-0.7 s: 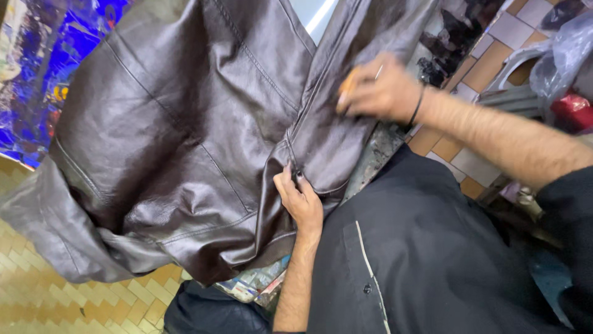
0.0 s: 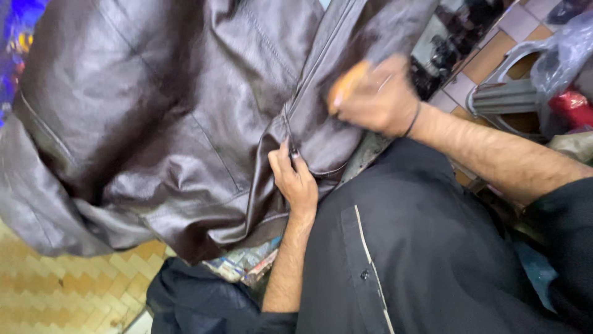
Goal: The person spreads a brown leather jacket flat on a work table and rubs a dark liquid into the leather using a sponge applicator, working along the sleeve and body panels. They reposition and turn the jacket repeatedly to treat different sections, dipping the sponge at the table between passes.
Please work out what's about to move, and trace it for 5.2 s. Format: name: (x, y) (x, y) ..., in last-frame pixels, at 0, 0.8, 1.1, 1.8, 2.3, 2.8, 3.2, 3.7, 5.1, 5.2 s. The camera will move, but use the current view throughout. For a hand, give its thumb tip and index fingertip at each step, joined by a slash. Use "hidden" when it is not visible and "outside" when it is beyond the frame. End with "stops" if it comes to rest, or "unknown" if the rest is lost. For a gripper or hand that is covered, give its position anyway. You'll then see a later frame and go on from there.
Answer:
orange sponge stained dark: (347, 85) (332, 64) (332, 41) (373, 34) (331, 53) (306, 92) (301, 89) (361, 77) (329, 102) (314, 104)
brown leather jacket: (199, 102) (198, 105) (200, 104) (200, 109) (203, 106) (202, 108) (199, 110) (195, 107) (220, 106) (216, 106)
left hand: (297, 154)/(288, 137) (294, 137)/(284, 117) (297, 132)/(283, 110) (298, 130)/(282, 113) (288, 101)/(287, 98) (279, 109)/(269, 93) (277, 110)/(267, 94) (293, 147)/(266, 137) (284, 136)/(260, 135) (284, 135)/(260, 134)
right hand: (367, 86)/(357, 90) (345, 74)/(332, 71) (331, 67)/(323, 61) (371, 51)/(366, 37) (337, 76)/(323, 70) (318, 96)/(308, 90) (315, 113)/(302, 108) (368, 96)/(355, 80) (344, 107)/(328, 116) (336, 112)/(321, 118)

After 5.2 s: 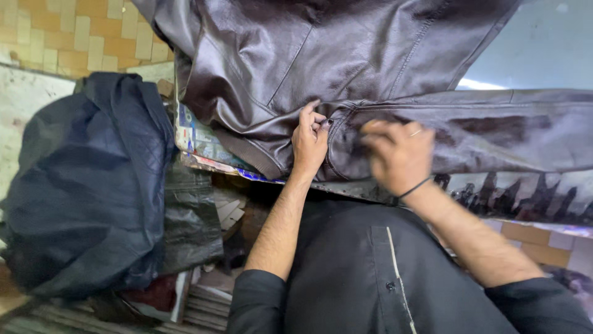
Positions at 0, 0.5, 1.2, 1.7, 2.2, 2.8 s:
orange sponge stained dark: (371, 133) (348, 143) (402, 125) (347, 135) (392, 153) (402, 157)
brown leather jacket: (320, 51) (320, 51) (322, 41) (322, 45) (320, 34) (315, 39)
left hand: (327, 123)/(317, 103) (329, 120)/(322, 100) (330, 117)/(318, 95) (332, 121)/(325, 104) (342, 130)/(335, 119) (339, 138)/(332, 128)
right hand: (374, 154)/(362, 145) (367, 148)/(352, 141) (393, 147)/(389, 136) (352, 151)/(347, 142) (390, 166)/(395, 151) (414, 164)/(419, 151)

